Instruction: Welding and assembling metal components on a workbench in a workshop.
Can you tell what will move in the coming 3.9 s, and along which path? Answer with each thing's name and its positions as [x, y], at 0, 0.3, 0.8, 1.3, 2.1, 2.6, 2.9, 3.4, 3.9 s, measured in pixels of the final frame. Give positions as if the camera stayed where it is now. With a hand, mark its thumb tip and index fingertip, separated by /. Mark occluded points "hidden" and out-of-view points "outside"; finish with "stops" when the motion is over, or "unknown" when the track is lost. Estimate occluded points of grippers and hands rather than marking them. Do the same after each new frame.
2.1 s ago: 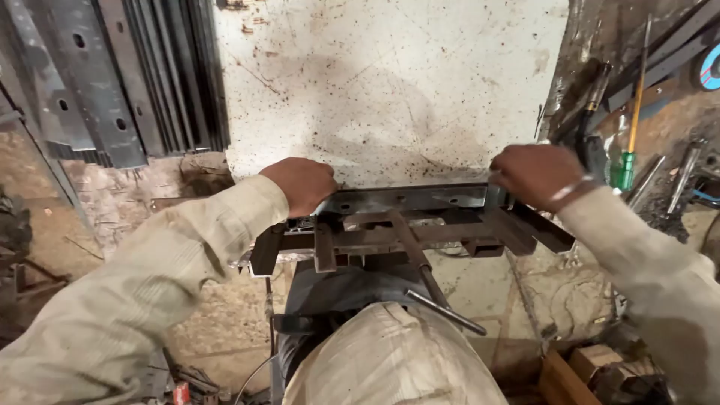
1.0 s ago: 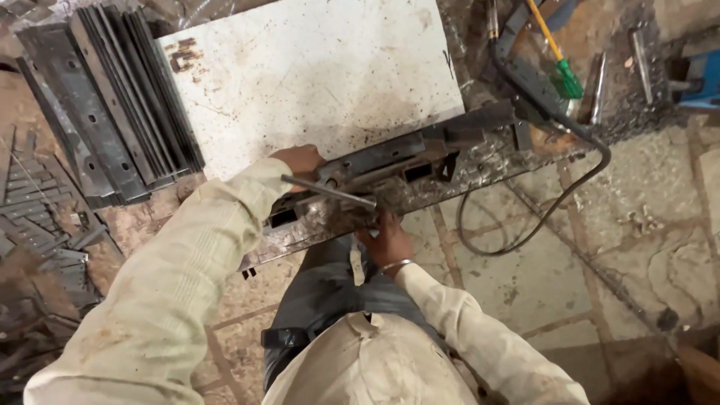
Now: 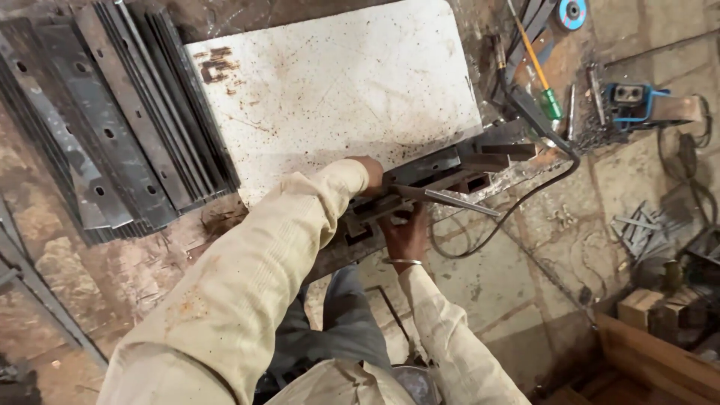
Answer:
T-handle clamp screw: [450, 200] [450, 200] [450, 200] [450, 200] [462, 212] [450, 207] [443, 199] [443, 206] [415, 198]
left hand: [379, 190]/[372, 186] [371, 205]/[368, 192] [371, 194]/[368, 189] [370, 193]/[368, 189] [373, 188]/[370, 184] [374, 188]/[372, 184] [375, 189]/[378, 181] [432, 209]/[405, 184] [438, 192]/[406, 170]
right hand: [378, 217]/[410, 199] [374, 205]/[389, 191] [383, 211]/[414, 193] [431, 246]/[474, 205] [466, 235]/[455, 198] [432, 220]/[473, 205] [435, 214]/[478, 218] [490, 281]/[525, 255] [532, 311]/[545, 296]

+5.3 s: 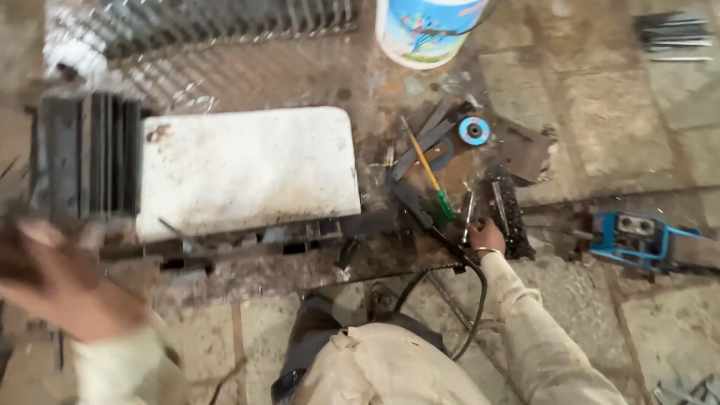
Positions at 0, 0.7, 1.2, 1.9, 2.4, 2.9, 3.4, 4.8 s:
shiny steel pin: [468, 217] [465, 200] [305, 223] [310, 230] [308, 230] [314, 229] [317, 228] hidden
folded V-shaped steel bracket: [347, 252] [347, 252] [347, 252] [347, 252] [345, 258] [350, 257] [378, 272] [347, 227]
left hand: [103, 244]/[42, 249] [219, 165]/[236, 169] [292, 246]/[279, 224] [320, 233]/[304, 228] [315, 230]/[304, 227] [325, 235]/[308, 222] [327, 234]/[309, 223] [319, 229]/[310, 223]
right hand: [468, 225]/[484, 223] [461, 212]/[464, 208] [299, 235]/[299, 221] [356, 280]/[358, 269] [349, 274]/[339, 254] [356, 265]/[350, 256] [378, 285]/[369, 269] [339, 248]/[333, 226]

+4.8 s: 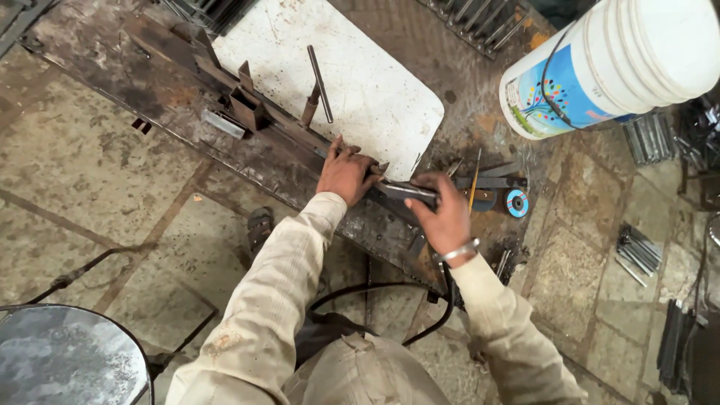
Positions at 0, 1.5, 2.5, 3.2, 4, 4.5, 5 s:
folded V-shaped steel bracket: [406, 192] [363, 168] [362, 158] [367, 156] [369, 159] [368, 161] [374, 166]
black welding torch with hose: hidden [452, 239] [419, 288] [387, 245] [383, 240] [379, 242] hidden
left hand: [381, 177]/[373, 167] [374, 184]/[363, 157] [359, 184]/[347, 164] [364, 186]/[356, 149] [364, 188]/[359, 160] [363, 190]/[358, 153] [367, 192]/[367, 161]
right hand: [408, 201]/[421, 179] [439, 277]/[463, 268] [398, 305]/[410, 296] [376, 253]/[376, 258] [372, 248]/[372, 257] [365, 249]/[370, 258] [483, 386]/[476, 385]

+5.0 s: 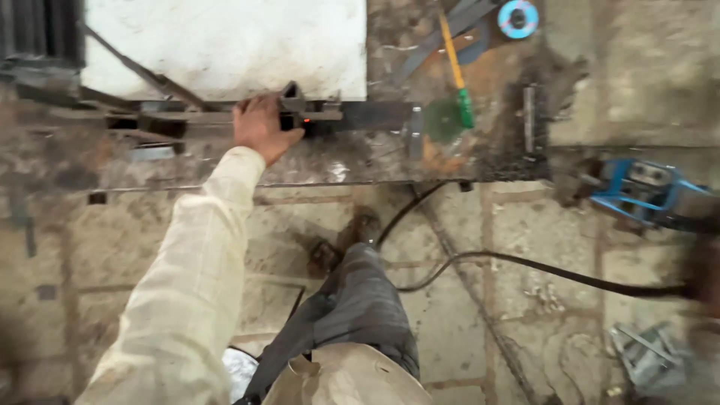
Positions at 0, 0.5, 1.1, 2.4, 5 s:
folded V-shaped steel bracket: [292, 96] [296, 95] [283, 97] [276, 95] [282, 107]
black welding torch with hose: hidden hidden [379, 204] [339, 180] hidden
left hand: [301, 131]/[280, 95] [303, 135]/[281, 95] [292, 135]/[268, 94] [287, 133]/[261, 111] [300, 298]/[286, 276]
right hand: [555, 253]/[549, 253] outside/[708, 371] [381, 226]/[394, 238] [334, 191]/[356, 197] outside

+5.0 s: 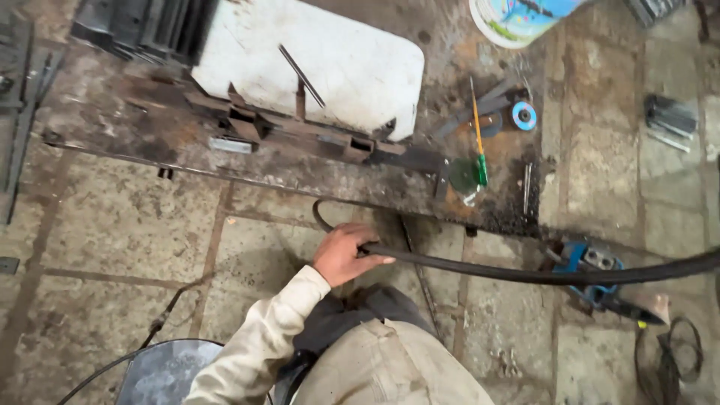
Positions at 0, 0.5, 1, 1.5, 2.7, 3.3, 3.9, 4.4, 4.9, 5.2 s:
black welding torch with hose: hidden [507, 43] [389, 41] [360, 60] [352, 77] [350, 75] [350, 79] [348, 77] [357, 70] [363, 64]
left hand: [390, 265]/[374, 251] [415, 231]/[393, 220] [451, 142]/[433, 149] [443, 137]/[436, 142] [428, 140]/[422, 145] [424, 134]/[421, 141] [430, 144]/[423, 150] [429, 144]/[422, 151] [431, 147]/[424, 151] [437, 160]/[428, 151]
right hand: [709, 94]/[669, 134] [492, 19]/[510, 62] [369, 51]/[410, 35] [352, 72]/[387, 44] [346, 90]/[374, 62] [341, 89]/[374, 57] [341, 92]/[371, 66] [341, 89]/[371, 64] [346, 80]/[376, 58] [350, 76]/[382, 56]

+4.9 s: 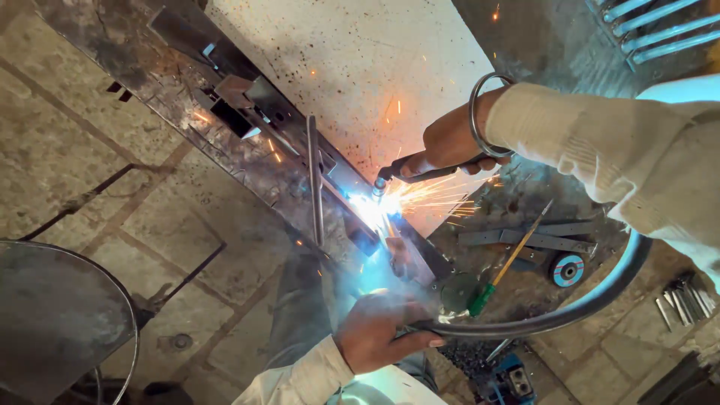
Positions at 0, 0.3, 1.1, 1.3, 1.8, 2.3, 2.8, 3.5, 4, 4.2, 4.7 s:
black welding torch with hose: [428, 168] [441, 166] [471, 172] [475, 175] [485, 185] [493, 196] [494, 214] [489, 226] [489, 233] [492, 234] [490, 241]
left hand: [436, 347]/[427, 329] [435, 344]/[434, 315] [452, 350]/[446, 322] [456, 353]/[446, 335] [456, 356]/[447, 338] [465, 368]/[452, 348] [452, 374]/[438, 350] [446, 377]/[428, 356] [443, 381]/[427, 362] [440, 382]/[422, 364] [435, 382]/[419, 365]
right hand: [403, 171]/[463, 169] [412, 171]/[472, 173] [443, 173]/[497, 182] [450, 174]/[501, 188] [463, 178]/[503, 199] [473, 189]/[504, 214] [480, 211]/[490, 230] [483, 223]/[491, 244] [482, 232]/[484, 248] [483, 235]/[479, 247] [485, 239]/[483, 254]

